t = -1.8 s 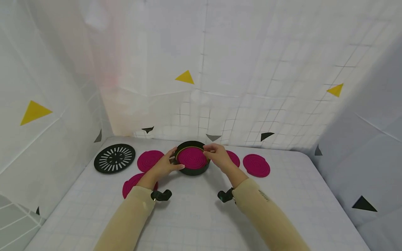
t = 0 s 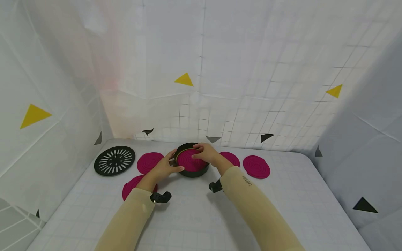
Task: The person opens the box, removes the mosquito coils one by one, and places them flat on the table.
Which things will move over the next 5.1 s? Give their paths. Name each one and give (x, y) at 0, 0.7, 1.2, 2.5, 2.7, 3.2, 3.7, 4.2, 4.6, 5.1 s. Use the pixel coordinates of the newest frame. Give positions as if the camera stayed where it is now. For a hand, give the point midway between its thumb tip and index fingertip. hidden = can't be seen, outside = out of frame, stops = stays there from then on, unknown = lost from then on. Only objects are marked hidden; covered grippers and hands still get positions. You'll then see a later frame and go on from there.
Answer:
magenta mosquito coil: (192, 160) (193, 159) (193, 157) (192, 156) (194, 154) (202, 152) (212, 151) (226, 154) (240, 156) (255, 158)
right hand: (197, 152) (201, 148) (201, 147) (202, 147) (204, 145) (214, 143) (227, 143) (242, 145) (255, 149) (271, 153)

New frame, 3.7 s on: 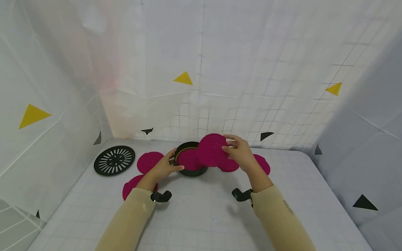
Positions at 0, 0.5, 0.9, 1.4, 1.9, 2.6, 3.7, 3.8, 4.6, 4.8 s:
magenta mosquito coil: (212, 150) (226, 152) (240, 154) (254, 157) (268, 160) (281, 162) (286, 163) (286, 164) (285, 166) (286, 167)
right hand: (227, 142) (241, 144) (255, 148) (271, 152) (285, 156) (300, 162) (303, 164) (303, 164) (304, 170) (304, 171)

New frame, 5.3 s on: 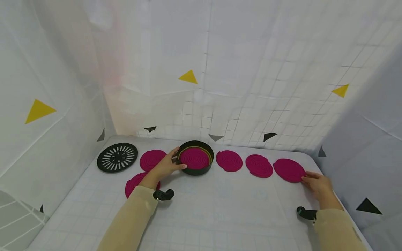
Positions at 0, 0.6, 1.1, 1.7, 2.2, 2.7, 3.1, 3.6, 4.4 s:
right hand: (308, 176) (308, 177) (308, 173) (300, 167) (293, 164) (279, 160) (264, 158) (248, 157) (228, 155)

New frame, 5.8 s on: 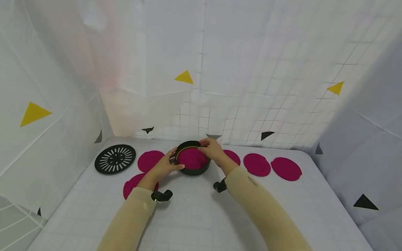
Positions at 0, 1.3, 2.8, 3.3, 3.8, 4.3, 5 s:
magenta mosquito coil: (192, 159) (192, 158) (193, 156) (192, 155) (192, 154) (196, 151) (210, 151)
right hand: (203, 145) (198, 148) (200, 145) (199, 145) (199, 144) (204, 140) (220, 141)

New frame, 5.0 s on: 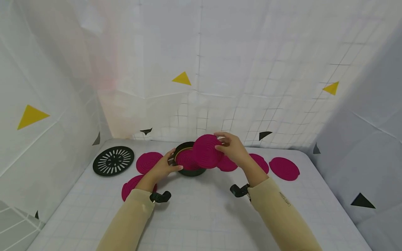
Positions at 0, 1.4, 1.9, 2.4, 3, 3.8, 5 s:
magenta mosquito coil: (208, 151) (224, 181) (225, 188) stops
right hand: (218, 141) (234, 170) (235, 176) (237, 179) (238, 179) (239, 179) (241, 181)

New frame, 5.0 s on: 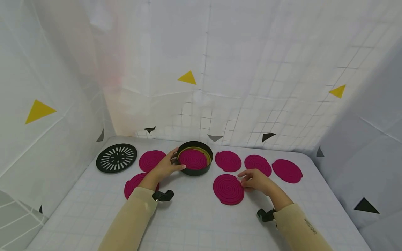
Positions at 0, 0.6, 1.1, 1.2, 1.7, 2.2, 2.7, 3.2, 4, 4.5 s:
right hand: (244, 182) (243, 178) (239, 172) (237, 171) (228, 164) (219, 158) (209, 154) (204, 151) (198, 151) (197, 152)

